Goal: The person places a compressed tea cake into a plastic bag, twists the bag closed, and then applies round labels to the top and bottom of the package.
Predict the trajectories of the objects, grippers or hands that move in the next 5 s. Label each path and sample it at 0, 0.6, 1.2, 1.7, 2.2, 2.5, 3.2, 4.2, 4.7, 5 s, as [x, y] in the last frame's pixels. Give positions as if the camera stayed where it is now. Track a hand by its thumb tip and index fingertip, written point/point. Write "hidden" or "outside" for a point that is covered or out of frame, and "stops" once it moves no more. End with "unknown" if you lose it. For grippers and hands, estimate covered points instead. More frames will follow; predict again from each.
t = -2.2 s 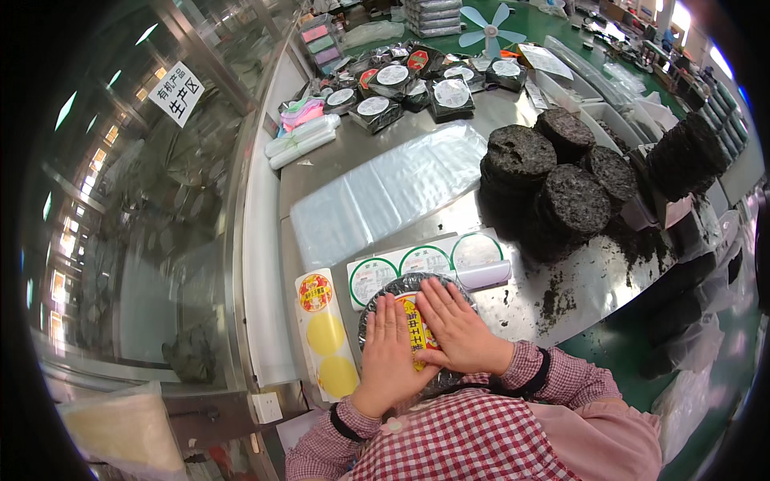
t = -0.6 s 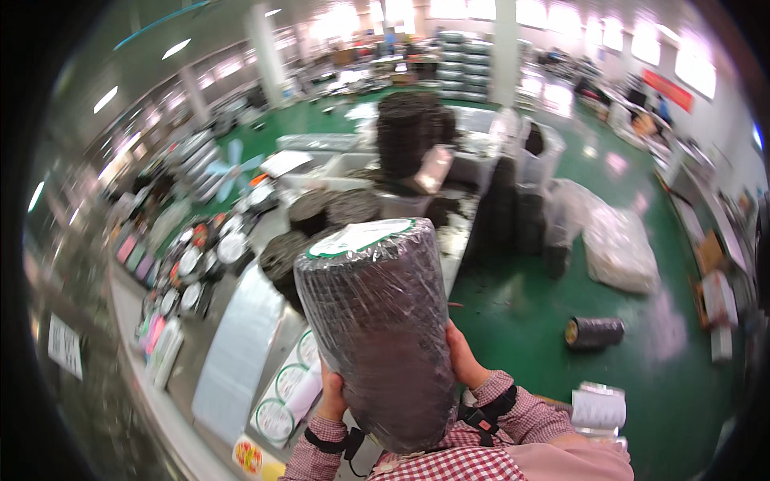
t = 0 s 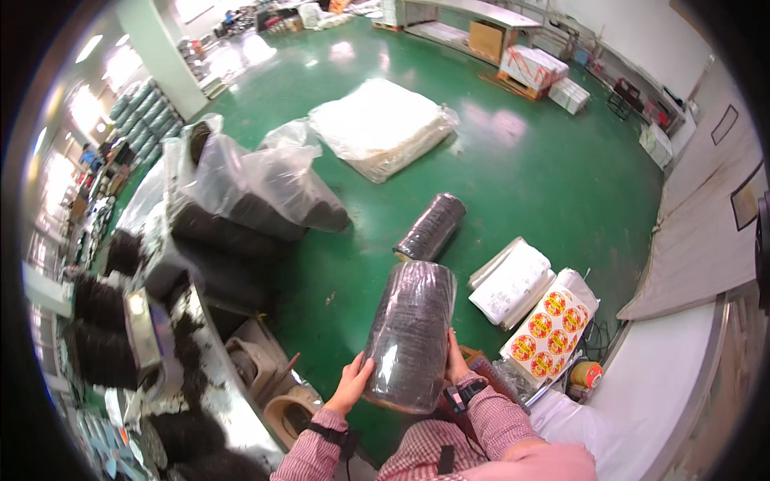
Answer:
plastic-wrapped labeled cylinder of dark cakes: [410, 337] [467, 241] stops
clear plastic bag: outside outside outside outside outside outside outside [327, 446] [327, 445] [341, 456]
left hand: [372, 362]/[363, 354] [403, 333]/[393, 334] outside outside outside outside outside [307, 470]/[306, 469] [325, 474]/[325, 468] [331, 473]/[330, 466]
right hand: [450, 329]/[425, 335] [457, 292]/[454, 307] [348, 364]/[355, 366] [324, 469]/[331, 461] outside outside outside [341, 439]/[341, 436] [344, 420]/[349, 414] [345, 434]/[346, 423]

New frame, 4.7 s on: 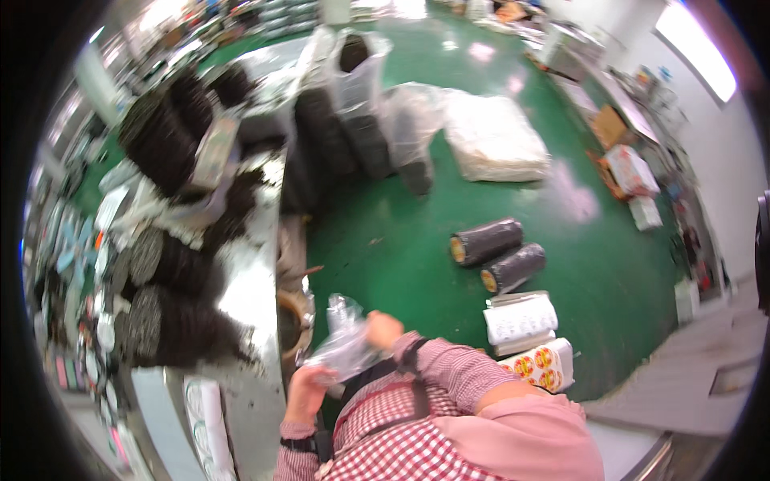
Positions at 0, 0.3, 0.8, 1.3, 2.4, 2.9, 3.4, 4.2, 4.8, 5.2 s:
clear plastic bag: [340, 345] [342, 363] [323, 382] [292, 407] [258, 436] [227, 416] [227, 416] [227, 416] [227, 416] [236, 429]
short stack of dark round cakes: [156, 327] [156, 327] [156, 327] [156, 327] [156, 327] [156, 327] [172, 337] [179, 347] [183, 347] [204, 302]
left hand: [323, 370]/[326, 364] [328, 372]/[329, 366] [309, 407]/[306, 402] [278, 435]/[270, 428] [249, 453]/[248, 455] [167, 382]/[172, 382] [178, 373]/[184, 367] [181, 387]/[187, 379] [190, 383]/[197, 373] [236, 441]/[216, 433]
right hand: [361, 335]/[367, 333] [353, 348]/[359, 339] [325, 360]/[326, 352] [283, 389]/[284, 382] [249, 314]/[239, 305] [189, 301]/[200, 287] [179, 337]/[202, 301] [187, 351]/[199, 311] [192, 343]/[199, 313] [217, 278]/[218, 291]

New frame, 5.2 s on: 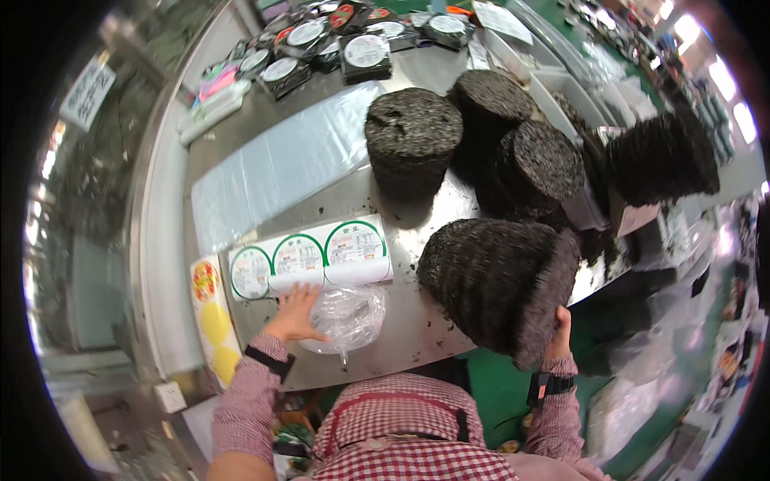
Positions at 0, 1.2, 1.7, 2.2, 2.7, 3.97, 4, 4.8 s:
clear plastic bag: [345, 319] [343, 314] [337, 316] [335, 304] [321, 290] [396, 261] [397, 260] [362, 307]
short stack of dark round cakes: [529, 295] [353, 362] [352, 359] [354, 345] [340, 325] [393, 363] [395, 364] [351, 360]
left hand: [329, 321]/[323, 286] [325, 327]/[317, 326] [315, 337]/[306, 338] [299, 336]/[301, 339] [289, 349]/[280, 347] [328, 283]/[328, 269] [329, 283]/[328, 269] [347, 325]/[342, 320]
right hand: [559, 310]/[536, 296] [383, 367]/[395, 348] [384, 359]/[387, 351] [392, 351]/[390, 346] [385, 331]/[386, 323] [359, 351]/[422, 334] [361, 353]/[424, 334] [360, 373]/[384, 333]

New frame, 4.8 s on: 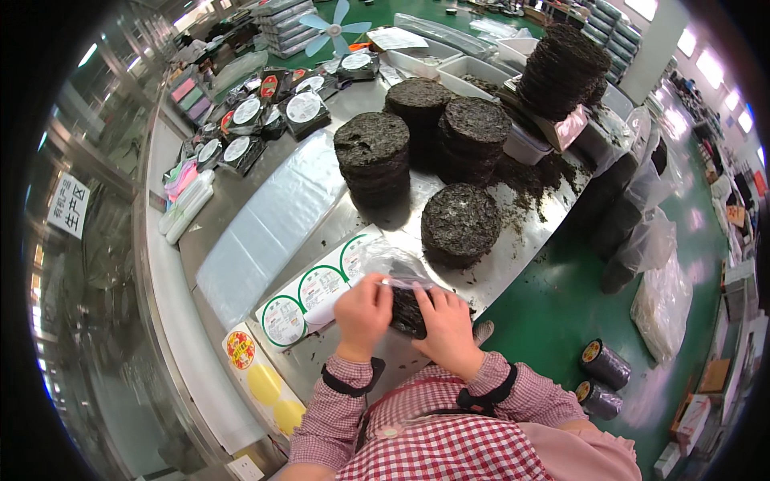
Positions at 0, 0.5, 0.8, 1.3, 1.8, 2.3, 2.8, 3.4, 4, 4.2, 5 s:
clear plastic bag: [395, 267] [395, 251] [382, 273] [354, 259] [373, 246] [390, 264] [402, 300] [419, 310] [394, 324] [402, 317] [392, 307]
short stack of dark round cakes: [407, 303] [400, 268] [380, 259] [322, 223] [332, 224] [359, 264] [383, 320] [403, 337] [396, 327] [407, 318] [414, 309]
left hand: [389, 288]/[384, 284] [395, 324]/[391, 313] [460, 354]/[463, 345] [550, 416]/[538, 391] [395, 313]/[389, 308] [277, 304]/[286, 291] [324, 295]/[363, 295] [375, 296]/[383, 290] [411, 317]/[421, 312] [421, 317]/[397, 290] [410, 230]/[389, 236]
right hand: [417, 337]/[421, 283] [430, 280]/[441, 264] [408, 277]/[418, 276] [362, 252]/[360, 209] [373, 225]/[357, 228] [419, 261]/[399, 264] [397, 266]/[392, 271] [400, 322]/[390, 313] [406, 326]/[390, 306] [413, 316]/[396, 298] [495, 197]/[502, 200]

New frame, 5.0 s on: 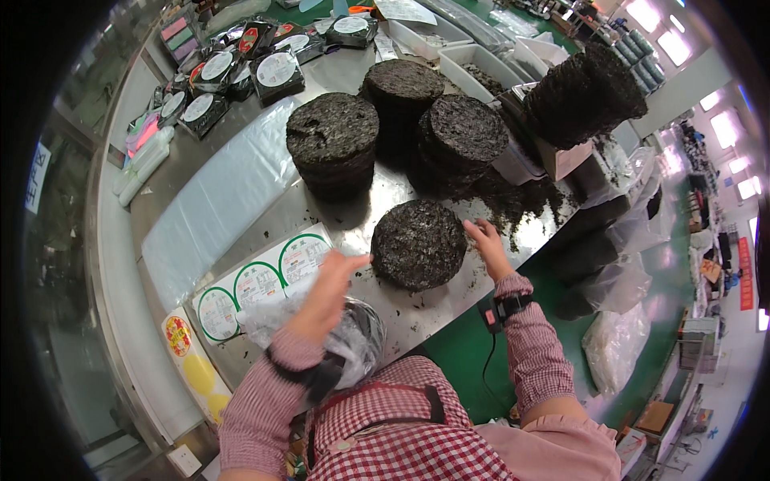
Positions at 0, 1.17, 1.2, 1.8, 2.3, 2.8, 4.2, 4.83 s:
clear plastic bag: [322, 339] [321, 341] [318, 346] [290, 302] [315, 346] [319, 361] [314, 345] [388, 340]
short stack of dark round cakes: [419, 244] [438, 263] [439, 265] [313, 407] [370, 382] [367, 364] [341, 306] [355, 370]
left hand: [353, 258]/[332, 249] [303, 355]/[278, 365] [302, 360]/[281, 372] [302, 377]/[308, 366] [294, 364]/[299, 361] [316, 411]/[311, 409] [338, 412]/[340, 407] [214, 473]/[252, 453]
right hand: [465, 223]/[473, 222] [469, 259]/[456, 253] [469, 261]/[457, 254] [359, 377]/[345, 379] [396, 372]/[388, 347] [404, 357]/[391, 355] [349, 319]/[423, 256] [348, 398]/[339, 325]

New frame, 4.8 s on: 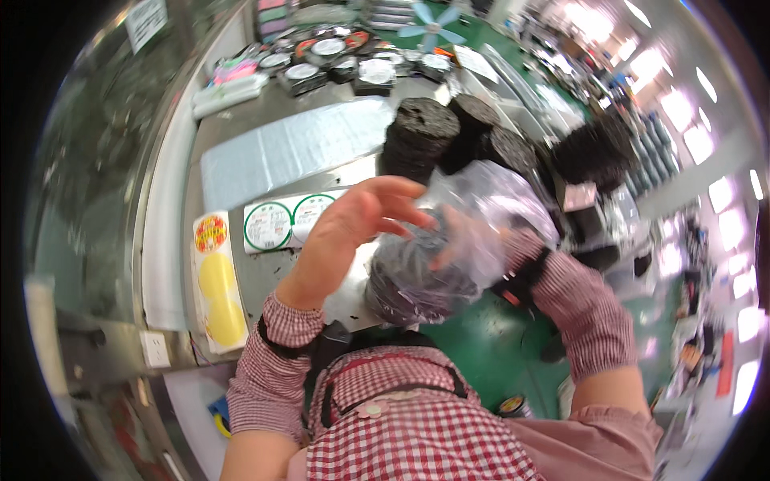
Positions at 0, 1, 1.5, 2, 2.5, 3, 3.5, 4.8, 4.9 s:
clear plastic bag: [451, 247] [456, 257] [477, 279] [468, 240] [454, 252] [366, 289] [371, 271] stops
short stack of dark round cakes: [395, 295] [387, 292] [382, 291] [354, 269] [364, 279] [394, 272] stops
short stack of dark round cakes: [423, 259] [421, 293] [422, 283] [406, 259] [409, 268] [386, 273] stops
tall stack of dark round cakes: [508, 152] [508, 152] [508, 152] [508, 152] [508, 152] [506, 164] [486, 182] [480, 224] [479, 225]
left hand: [373, 188]/[413, 191] [417, 221]/[423, 224] [517, 234]/[515, 236] [511, 206]/[511, 196] [452, 233]/[452, 218] [285, 317]/[295, 295] [492, 241]/[476, 244] [478, 205]/[470, 209] [477, 207]/[468, 211]
right hand: [428, 257]/[424, 220] [437, 274]/[423, 244] [437, 313]/[416, 255] [444, 289]/[411, 230] [435, 271]/[421, 247] [514, 145]/[519, 138] [502, 166]/[505, 150] [519, 223]/[521, 227] [517, 224]/[520, 227]

